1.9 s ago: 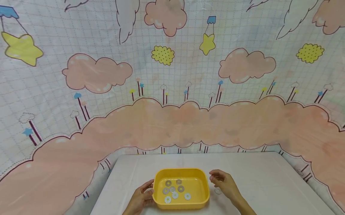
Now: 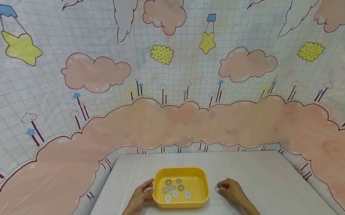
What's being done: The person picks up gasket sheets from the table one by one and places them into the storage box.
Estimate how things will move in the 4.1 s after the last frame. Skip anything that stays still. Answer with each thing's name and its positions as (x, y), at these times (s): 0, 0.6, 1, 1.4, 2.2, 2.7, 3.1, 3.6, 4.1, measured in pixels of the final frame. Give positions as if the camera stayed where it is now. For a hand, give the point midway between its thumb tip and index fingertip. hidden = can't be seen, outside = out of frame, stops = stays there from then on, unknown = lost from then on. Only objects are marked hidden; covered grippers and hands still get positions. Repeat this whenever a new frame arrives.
round silver metal gasket: (217, 189) (219, 189) (219, 188) (218, 183) (212, 174) (204, 172) (197, 171) (191, 173) (190, 177)
right hand: (214, 188) (217, 187) (217, 184) (215, 181) (209, 171) (203, 169) (195, 169) (188, 171) (187, 174)

